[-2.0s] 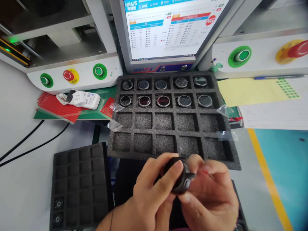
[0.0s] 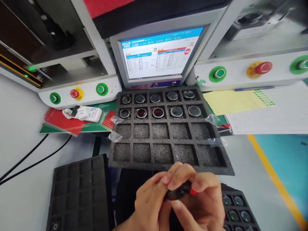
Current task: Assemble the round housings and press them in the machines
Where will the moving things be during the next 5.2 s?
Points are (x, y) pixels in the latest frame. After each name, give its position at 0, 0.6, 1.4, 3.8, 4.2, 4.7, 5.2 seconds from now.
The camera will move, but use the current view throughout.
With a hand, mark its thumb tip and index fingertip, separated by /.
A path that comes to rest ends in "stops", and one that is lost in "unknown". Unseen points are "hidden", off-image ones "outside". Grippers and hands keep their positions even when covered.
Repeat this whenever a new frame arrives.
round black watch housing: (178, 191) (181, 177) (168, 110) (166, 103) stops
round black watch housing: (55, 226) hidden hidden (146, 213) (170, 209) (170, 192) (162, 195)
left hand: (172, 200)/(180, 176) (167, 182)/(177, 166) (169, 111)/(169, 112) (149, 199)/(156, 181) (166, 207)/(169, 174) (167, 206)/(165, 173) (166, 213)/(160, 179)
right hand: (177, 193)/(193, 193) (188, 183)/(198, 183) (235, 157)/(233, 157) (159, 202)/(161, 211) (171, 201)/(174, 212) (170, 194)/(172, 204) (167, 197)/(177, 190)

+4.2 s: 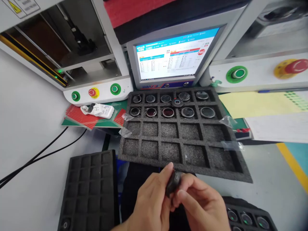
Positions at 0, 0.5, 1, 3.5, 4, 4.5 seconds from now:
round black watch housing: (173, 183) (175, 180) (175, 186) (170, 187) (182, 185) hidden
left hand: (171, 194)/(175, 165) (172, 194)/(171, 163) (171, 202)/(167, 169) unknown
right hand: (176, 189)/(178, 200) (175, 183)/(177, 193) (172, 187)/(183, 184) (174, 196)/(168, 184) (202, 208)/(191, 168) unknown

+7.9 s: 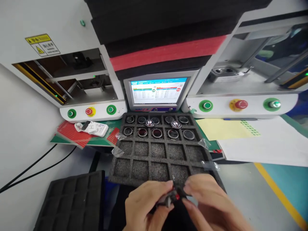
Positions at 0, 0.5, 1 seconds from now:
left hand: (171, 201)/(176, 184) (163, 211)/(172, 192) (160, 206)/(166, 192)

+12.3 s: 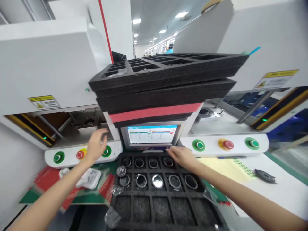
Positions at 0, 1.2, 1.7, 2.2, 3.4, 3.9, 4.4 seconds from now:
left hand: (104, 134)/(107, 132) outside outside outside (100, 224)/(109, 200) stops
right hand: (171, 148)/(173, 148) outside outside unknown

